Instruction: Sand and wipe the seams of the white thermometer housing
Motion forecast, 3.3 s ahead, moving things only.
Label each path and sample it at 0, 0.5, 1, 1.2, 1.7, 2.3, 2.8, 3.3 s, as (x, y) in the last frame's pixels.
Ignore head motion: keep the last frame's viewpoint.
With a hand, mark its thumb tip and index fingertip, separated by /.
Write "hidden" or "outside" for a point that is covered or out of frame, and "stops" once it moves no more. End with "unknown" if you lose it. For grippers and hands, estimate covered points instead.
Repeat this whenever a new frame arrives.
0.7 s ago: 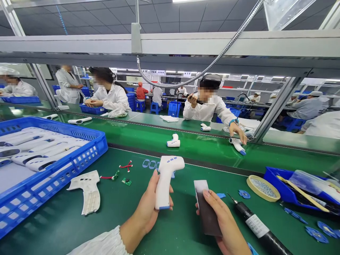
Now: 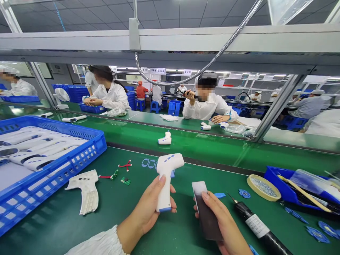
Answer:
white thermometer housing: (166, 178) (169, 180) (175, 192) (178, 194) stops
red and gray sanding pad: (206, 211) (205, 210) (191, 197) (187, 198) (182, 203) (181, 206) (185, 199) (180, 204)
left hand: (166, 175)/(171, 184) (173, 185)/(173, 183) (168, 182)/(181, 199) (167, 180)/(183, 189) (167, 179)/(185, 194) stops
right hand: (203, 191)/(197, 195) (201, 189)/(197, 194) (191, 200)/(188, 186) (187, 199)/(182, 191) (184, 203)/(179, 198) (183, 204)/(178, 203) (184, 204)/(179, 202) (182, 206)/(176, 205)

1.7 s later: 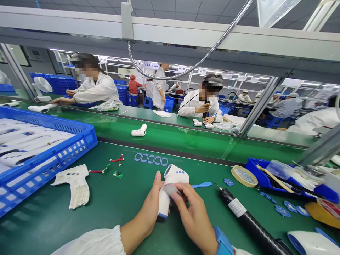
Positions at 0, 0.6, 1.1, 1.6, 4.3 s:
red and gray sanding pad: (174, 191) (172, 194) (176, 187) (172, 192) (202, 220)
left hand: (160, 171)/(177, 184) (160, 171)/(176, 183) (158, 170)/(175, 185) (159, 171)/(175, 185) (162, 176)/(169, 188)
right hand: (176, 191)/(170, 188) (175, 193)/(170, 192) (176, 192)/(170, 191) (174, 194)/(168, 194) (313, 179)/(297, 183)

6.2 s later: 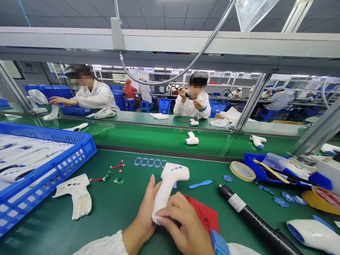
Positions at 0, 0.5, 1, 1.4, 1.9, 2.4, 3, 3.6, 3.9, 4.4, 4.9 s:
red and gray sanding pad: (205, 215) (205, 215) (205, 215) (205, 215) (215, 232) (236, 195) (168, 196) (170, 192) (172, 187) (171, 189) (190, 196)
white wiping cloth: (157, 218) (202, 192) (193, 191) (187, 198) (199, 216) (198, 189) stops
left hand: (155, 175)/(171, 183) (155, 175)/(171, 184) (160, 176)/(168, 188) (159, 175)/(167, 185) (159, 175)/(167, 183) (160, 176)/(168, 184) (160, 175)/(167, 182) (164, 177)/(170, 183) (163, 177)/(170, 184) (163, 177)/(170, 184) (160, 176)/(167, 183)
right hand: (162, 208)/(157, 212) (201, 181)/(203, 190) (197, 197)/(196, 199) (212, 185)/(209, 192) (214, 236)/(203, 200) (222, 202)/(223, 175) (169, 190)/(165, 190) (172, 190)/(169, 191) (172, 189)/(169, 191) (172, 189)/(169, 191) (189, 171)/(178, 177)

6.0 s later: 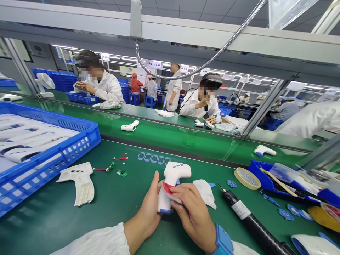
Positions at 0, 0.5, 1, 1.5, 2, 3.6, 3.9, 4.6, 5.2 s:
red and gray sanding pad: (171, 193) (169, 197) (167, 204) (168, 198) (171, 189) hidden hidden hidden (168, 203)

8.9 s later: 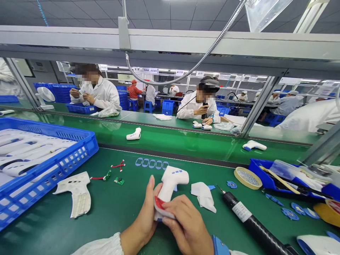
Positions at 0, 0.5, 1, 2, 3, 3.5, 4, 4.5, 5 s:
white thermometer housing: (168, 188) (168, 189) (169, 189) (169, 189) (169, 188) (168, 190) (166, 187) (164, 184) (164, 182)
red and gray sanding pad: (163, 208) (169, 192) (163, 208) (163, 207) (164, 205) (166, 199) (164, 203) (197, 201) (201, 197)
right hand: (170, 208)/(163, 203) (171, 206)/(164, 201) (170, 210)/(163, 206) (169, 211)/(164, 207) (170, 211)/(164, 207) (171, 210)/(165, 205) (169, 212)/(164, 210) (199, 178)/(189, 181) (201, 175)/(193, 179)

